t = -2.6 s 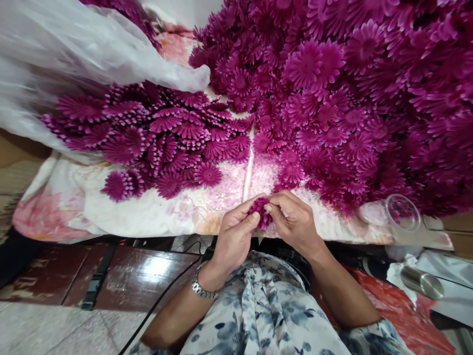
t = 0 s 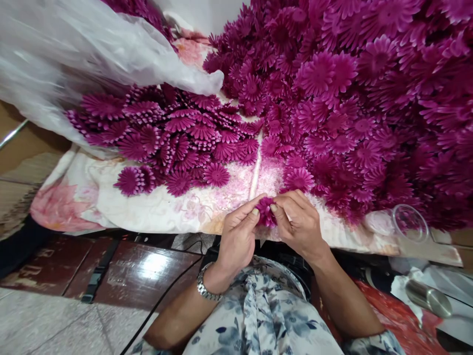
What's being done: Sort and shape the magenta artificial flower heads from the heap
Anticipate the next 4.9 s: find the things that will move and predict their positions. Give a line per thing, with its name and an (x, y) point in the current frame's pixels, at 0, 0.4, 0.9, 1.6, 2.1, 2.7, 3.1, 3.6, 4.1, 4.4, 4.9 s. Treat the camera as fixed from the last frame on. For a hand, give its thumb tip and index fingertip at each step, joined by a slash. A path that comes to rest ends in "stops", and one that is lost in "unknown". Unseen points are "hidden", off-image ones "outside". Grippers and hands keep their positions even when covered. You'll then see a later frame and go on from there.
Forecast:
stack of magenta flower heads: (265, 211) (263, 207) (260, 206) (268, 210) (266, 204) (258, 204) (261, 203) (252, 201) (260, 203) (254, 202) (265, 204)
left hand: (264, 207)/(266, 195) (260, 204)/(260, 191) (259, 203)/(258, 192) (268, 205)/(267, 194) (264, 199)/(264, 185) (257, 199)/(257, 184) (269, 206)/(267, 190) (251, 196)/(249, 183) (269, 206)/(265, 185) (258, 202)/(254, 184) (272, 207)/(271, 188)
right hand: (275, 205)/(271, 209) (287, 193)/(290, 180) (297, 190)/(294, 191) (278, 202)/(275, 209) (275, 202)/(276, 196) (312, 177)/(313, 165) (266, 206)/(261, 210) (312, 174)/(315, 163) (266, 203)/(265, 206) (309, 179)/(306, 177) (271, 205)/(270, 206)

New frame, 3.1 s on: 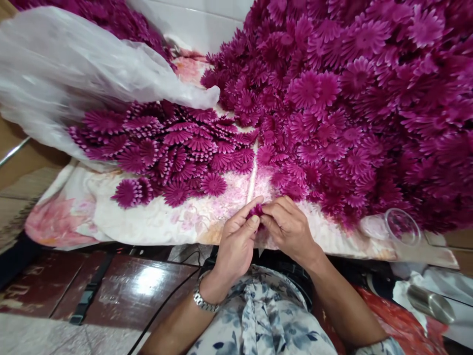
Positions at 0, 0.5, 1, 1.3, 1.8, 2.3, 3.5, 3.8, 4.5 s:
stack of magenta flower heads: (256, 212) (247, 210) (256, 212) (250, 211) (261, 213) (255, 212) (261, 213) (270, 212) (276, 215)
left hand: (264, 215)/(263, 198) (247, 206)/(245, 192) (265, 214)/(261, 194) (254, 211)/(250, 193) (267, 215)/(266, 197) (254, 211)/(251, 195) (261, 209)/(261, 198) (269, 213)/(268, 200) (276, 218)/(274, 209)
right hand: (262, 215)/(257, 219) (305, 182)/(307, 171) (262, 212)/(261, 215) (302, 187)/(299, 185) (267, 213)/(266, 214) (312, 177)/(311, 171) (278, 217)/(276, 202) (279, 216)/(277, 209) (272, 214)/(280, 217)

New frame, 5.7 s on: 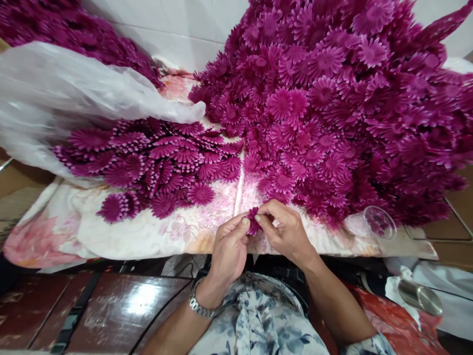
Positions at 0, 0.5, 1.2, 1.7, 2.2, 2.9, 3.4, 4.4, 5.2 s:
left hand: (255, 217)/(256, 216) (254, 222)/(257, 216) (254, 218)/(254, 224) (248, 215)/(248, 224) (255, 219)/(254, 232) (257, 220)/(259, 228) (253, 217)/(252, 222) (249, 217)/(247, 230) (245, 218)/(247, 212)
right hand: (261, 215)/(259, 221) (256, 219)/(255, 223) (254, 219)/(259, 219) (299, 190)/(302, 182) (261, 217)/(257, 222) (255, 221)/(259, 224) (262, 218)/(259, 224) (252, 217)/(254, 222) (251, 223)/(253, 214)

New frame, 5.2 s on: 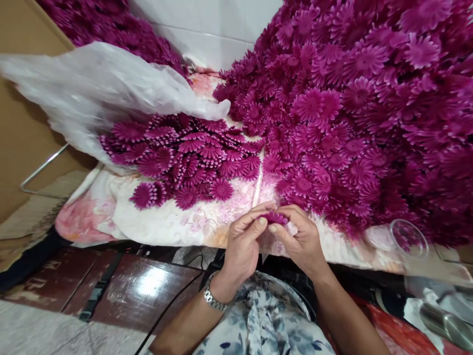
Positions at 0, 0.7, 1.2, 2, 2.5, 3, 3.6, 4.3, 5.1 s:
stack of magenta flower heads: (275, 218) (265, 218) (265, 216) (261, 217) (265, 222) (264, 218) (263, 219) (267, 222) (275, 229)
left hand: (268, 217)/(269, 211) (265, 216)/(256, 216) (268, 222)/(268, 208) (259, 216)/(259, 210) (266, 220)/(268, 212) (263, 216)/(264, 210) (266, 219)/(266, 210) (272, 223)/(267, 223) (277, 216)/(276, 231)
right hand: (272, 222)/(273, 213) (272, 224)/(276, 224) (270, 219)/(271, 220) (331, 185)/(334, 179) (266, 218)/(268, 221) (303, 195)/(306, 182) (273, 216)/(267, 219) (277, 219)/(276, 225) (295, 221)/(290, 219)

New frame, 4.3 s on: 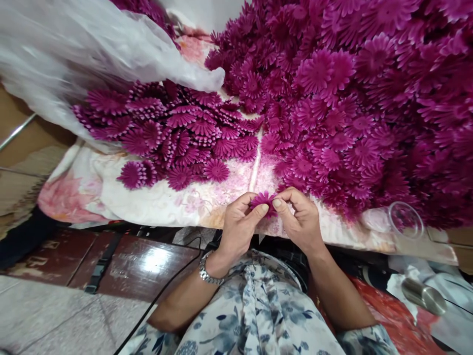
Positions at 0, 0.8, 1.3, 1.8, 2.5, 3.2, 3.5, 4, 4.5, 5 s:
stack of magenta flower heads: (264, 203) (272, 210) (272, 205) (269, 203) (272, 205) (288, 198) (327, 195) (307, 200) (271, 211) (265, 207)
magenta flower head: hidden hidden hidden hidden hidden (273, 200) (258, 200) (273, 183) stops
left hand: (269, 204)/(264, 204) (275, 197)/(274, 213) (277, 206)/(270, 216) (272, 202)/(264, 210) (268, 206)/(264, 208) (275, 198)/(268, 204) (263, 190)/(257, 195) (268, 185)/(272, 182) (271, 198)/(274, 198) (263, 202)/(268, 192)
right hand: (275, 200)/(274, 207) (293, 202)/(288, 200) (282, 205)/(278, 208) (283, 207)/(279, 201) (280, 207)/(278, 208) (291, 205)/(292, 204) (324, 200)/(324, 201) (312, 208)/(314, 204) (276, 225)/(273, 222) (268, 208)/(268, 209)

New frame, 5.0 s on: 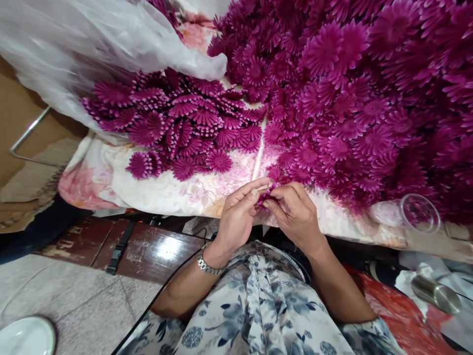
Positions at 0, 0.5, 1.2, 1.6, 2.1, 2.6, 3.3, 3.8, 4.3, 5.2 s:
stack of magenta flower heads: (266, 196) (268, 198) (272, 206) (271, 203) (273, 204) (271, 208) (285, 196) (305, 188) (311, 197) (288, 199)
magenta flower head: hidden hidden hidden hidden hidden hidden (276, 199) (276, 203) (282, 183) (282, 183)
left hand: (264, 191)/(269, 181) (269, 197)/(268, 181) (264, 210)/(271, 186) (272, 203)/(271, 201) (271, 205)/(272, 208) (270, 212)/(276, 195) (276, 205)/(278, 202) (272, 197)/(265, 200) (272, 187)/(278, 179) (283, 203)/(275, 214)
right hand: (269, 198)/(269, 199) (271, 198)/(266, 198) (271, 204)/(272, 194) (275, 204)/(276, 204) (271, 209)/(277, 206) (277, 208)/(276, 207) (289, 196)/(287, 212) (308, 191)/(300, 194) (316, 193)/(311, 207) (285, 205)/(290, 210)

